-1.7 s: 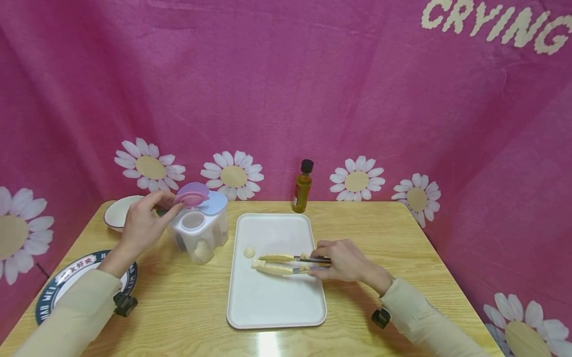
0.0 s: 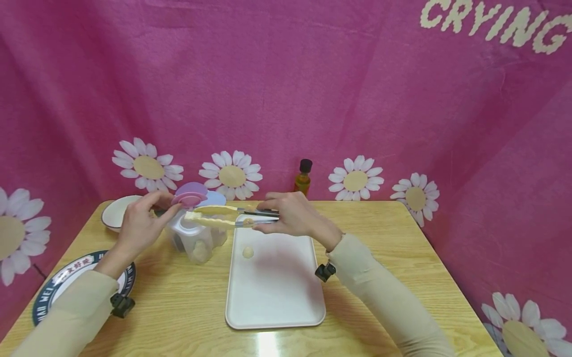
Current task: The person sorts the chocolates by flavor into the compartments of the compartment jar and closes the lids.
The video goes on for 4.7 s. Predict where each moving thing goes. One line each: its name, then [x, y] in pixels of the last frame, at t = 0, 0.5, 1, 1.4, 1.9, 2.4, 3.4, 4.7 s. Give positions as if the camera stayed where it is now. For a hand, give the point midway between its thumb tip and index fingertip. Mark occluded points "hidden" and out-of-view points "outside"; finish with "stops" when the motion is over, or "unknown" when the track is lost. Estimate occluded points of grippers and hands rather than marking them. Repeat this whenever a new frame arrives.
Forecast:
metal tongs with yellow tips: [238, 217] [248, 220] [277, 237] [282, 246] [283, 251] [282, 253] [278, 233] [238, 219]
white chocolate piece: [248, 253] [248, 253] [248, 253] [248, 253] [248, 253] [248, 253] [239, 227] hidden
right hand: [262, 220] [270, 223] [295, 237] [299, 245] [299, 250] [297, 252] [295, 237] [260, 221]

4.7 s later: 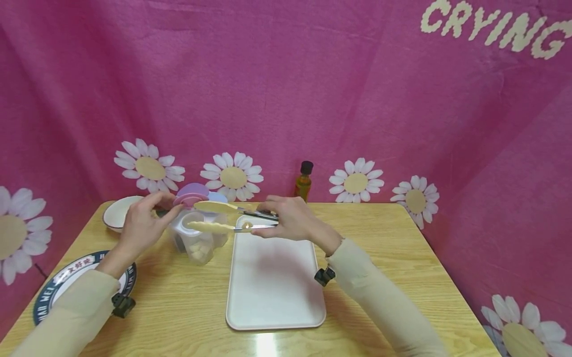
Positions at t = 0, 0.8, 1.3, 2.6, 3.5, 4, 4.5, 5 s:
metal tongs with yellow tips: [240, 220] [301, 227] [341, 231] [358, 237] stops
right hand: [262, 222] [317, 231] [353, 236] [365, 241] [354, 232] [301, 220] [248, 215] [213, 207]

